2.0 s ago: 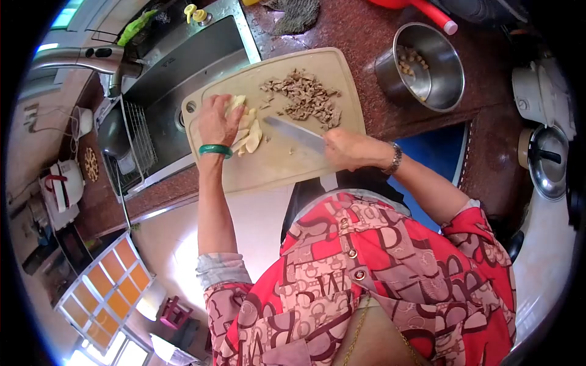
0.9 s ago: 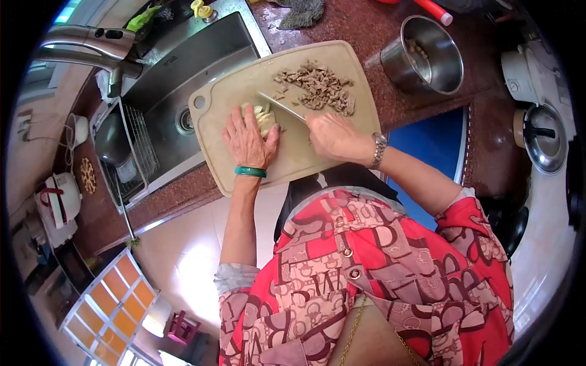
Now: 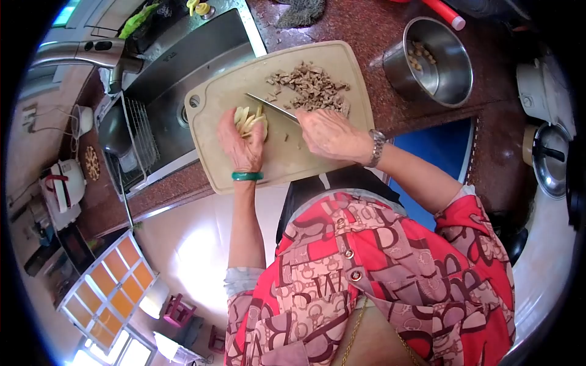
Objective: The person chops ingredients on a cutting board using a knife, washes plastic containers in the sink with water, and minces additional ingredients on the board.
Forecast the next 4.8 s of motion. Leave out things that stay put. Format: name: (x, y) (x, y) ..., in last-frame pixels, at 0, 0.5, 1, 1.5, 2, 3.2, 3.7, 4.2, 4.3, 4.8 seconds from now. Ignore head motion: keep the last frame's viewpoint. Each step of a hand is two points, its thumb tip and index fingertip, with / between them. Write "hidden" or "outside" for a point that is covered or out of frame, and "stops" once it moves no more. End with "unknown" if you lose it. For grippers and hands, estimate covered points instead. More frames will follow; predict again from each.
steel kitchen knife: (282, 112) (294, 122) (301, 120) (306, 118) (316, 107) (314, 119) (312, 120) (310, 121) (305, 117) (303, 112)
pile of pale yellow ginger pieces: (250, 122) (253, 120) (262, 122) (248, 132) stops
left hand: (256, 122)/(239, 112) (242, 125)/(236, 111) (242, 107)/(238, 107) (244, 119)/(245, 111) (241, 112)/(244, 104) (289, 109)/(287, 107) stops
right hand: (306, 129)/(306, 121) (331, 138)/(323, 128) (336, 135)/(336, 132) (336, 137)/(337, 134) (342, 128)/(340, 124) (338, 151)/(337, 144) (339, 151)/(340, 146) (335, 149)/(336, 145) (328, 142)/(328, 138) (327, 139)/(327, 132)

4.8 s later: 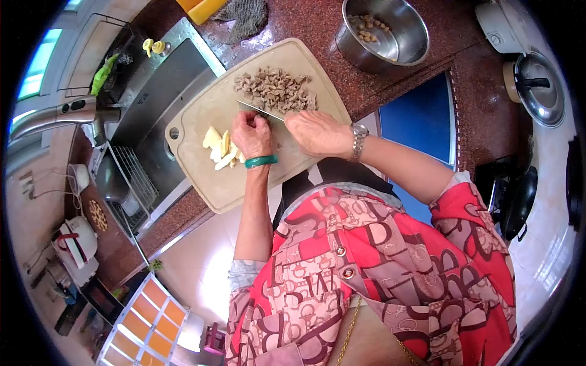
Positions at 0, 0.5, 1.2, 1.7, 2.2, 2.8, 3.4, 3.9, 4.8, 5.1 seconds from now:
steel kitchen knife: (270, 114) (267, 116) (281, 124) (272, 121) (292, 115) (293, 115) (279, 112) (278, 116) (276, 110) (281, 121)
left hand: (255, 116)/(254, 117) (253, 116)/(252, 116) (253, 119)/(253, 119) (253, 119)/(251, 119) (257, 117)/(253, 110) (263, 120)/(259, 111) (268, 121)/(258, 117) (262, 119)/(255, 116) stops
right hand: (300, 133)/(299, 127) (294, 134)/(293, 128) (312, 141)/(311, 137) (304, 139)/(301, 132) (317, 135)/(318, 129) (317, 134)/(320, 130) (301, 130)/(300, 127) (293, 128)/(295, 126) (294, 126)/(297, 122) (305, 136)/(311, 134)

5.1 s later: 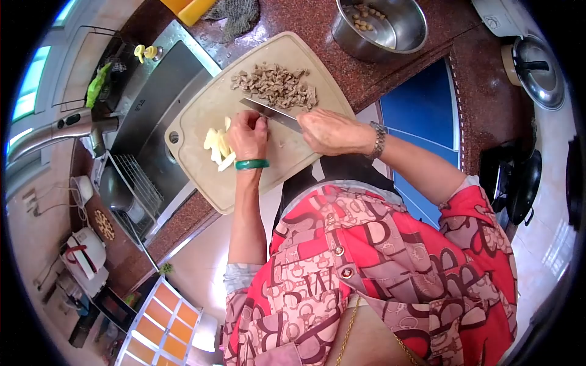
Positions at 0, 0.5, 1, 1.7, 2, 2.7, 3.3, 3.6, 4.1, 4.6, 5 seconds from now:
steel kitchen knife: (281, 118) (257, 105) (262, 123) (262, 124) (260, 126) (253, 130) (253, 131) (256, 127) (244, 137) (241, 140) (231, 133)
pile of pale yellow ginger pieces: (219, 146) (219, 146) (229, 145) (233, 141) (230, 144) (227, 145) (234, 143) stops
left hand: (260, 118)/(255, 116) (257, 117)/(253, 114) (242, 163)/(203, 147) (231, 133)/(223, 129) (230, 146)/(219, 134) (227, 154)/(202, 148) (239, 145)/(221, 132) (242, 150)/(221, 134) (233, 140)/(226, 137) (231, 142)/(219, 140) (231, 141)/(212, 137)
right hand: (307, 131)/(312, 129) (282, 121)/(285, 118) (289, 136)/(291, 133) (287, 140)/(290, 132) (288, 138)/(288, 133) (285, 144)/(286, 139) (284, 142)/(286, 138) (285, 141)/(285, 136) (279, 143)/(280, 138) (274, 148)/(273, 141) (262, 142)/(263, 138)

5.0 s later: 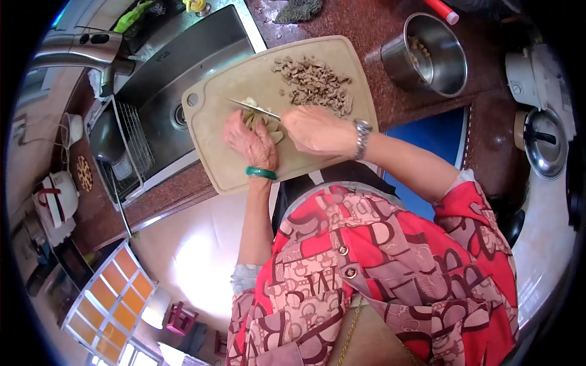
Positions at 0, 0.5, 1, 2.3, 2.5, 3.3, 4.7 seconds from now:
steel kitchen knife: (265, 113) (266, 122) (264, 124) (262, 132) (258, 122) (264, 131) (267, 120)
pile of pale yellow ginger pieces: (260, 121) (261, 121) (262, 122) (260, 123) (261, 120) (265, 117) (274, 111)
left hand: (259, 120)/(241, 110) (244, 119)/(239, 119) (244, 120)/(237, 119) (236, 121)/(233, 123) (239, 121)/(237, 123) (244, 127)/(242, 125) (255, 126)/(253, 125)
right hand: (295, 131)/(295, 128) (297, 141)/(296, 135) (296, 142)/(295, 136) (292, 152)/(292, 145) (286, 140)/(288, 135) (296, 154)/(298, 146) (296, 140)/(298, 135)

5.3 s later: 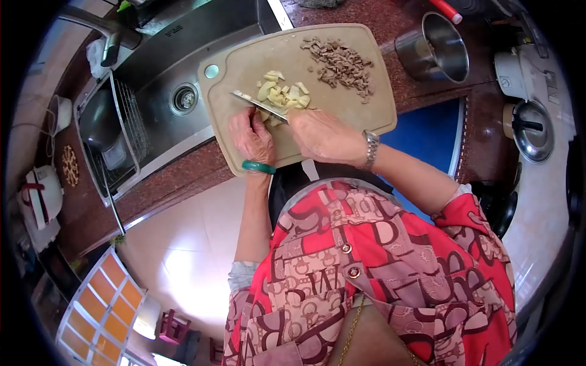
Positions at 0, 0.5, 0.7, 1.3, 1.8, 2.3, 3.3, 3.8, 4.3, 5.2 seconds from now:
steel kitchen knife: (269, 110) (263, 115) (258, 108) (264, 96) (263, 106) (255, 109) (238, 117) (237, 122) (250, 105) (260, 96)
pile of pale yellow ginger pieces: (280, 97) (279, 99) (282, 96) (261, 108) (254, 108) (253, 108) (252, 106) (251, 105) (250, 106) (252, 110)
left hand: (256, 115)/(255, 110) (253, 117)/(246, 113) (256, 118)/(248, 111) (268, 119)/(243, 104) (263, 128)/(241, 116) (263, 131)/(237, 124) (254, 139)/(252, 138) (252, 140)/(241, 135) (250, 128)/(234, 118) (258, 115)/(226, 102)
right hand: (299, 130)/(304, 126) (293, 136)/(297, 130) (286, 133)/(288, 130) (288, 108)/(292, 107) (294, 124)/(295, 121) (285, 127)/(288, 124) (272, 131)/(273, 127) (267, 137)/(267, 133) (284, 118)/(285, 116) (288, 109)/(286, 107)

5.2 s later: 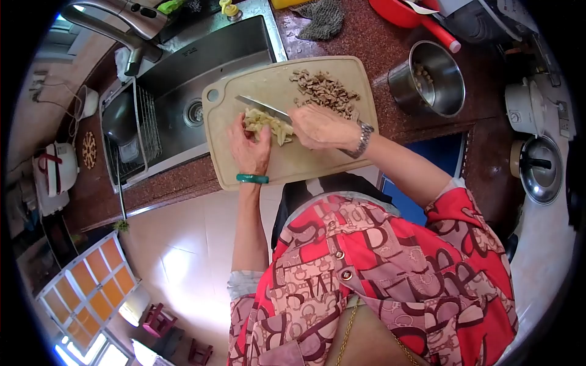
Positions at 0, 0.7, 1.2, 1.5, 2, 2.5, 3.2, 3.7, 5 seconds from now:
steel kitchen knife: (274, 113) (268, 116) (266, 125) (254, 126) (272, 112) (264, 115) (316, 115) (265, 112) (248, 128)
pile of pale yellow ginger pieces: (266, 124) (266, 120) (269, 117) (263, 120) (266, 122) (268, 119) (282, 121) (268, 112) (270, 114)
left hand: (271, 129)/(244, 114) (280, 142)/(259, 126) (274, 142)/(265, 134) (272, 150)/(258, 138) (268, 140)/(256, 122) (274, 147)/(261, 126) (278, 121)/(261, 101) (272, 137)/(261, 117) (255, 149)/(226, 129)
right hand: (297, 127)/(296, 125) (292, 137)/(293, 134) (288, 142)/(292, 137) (283, 147)/(284, 142) (292, 138)/(296, 130) (283, 140)/(286, 135) (321, 136)/(322, 143) (280, 136)/(284, 133) (265, 149)/(269, 146)

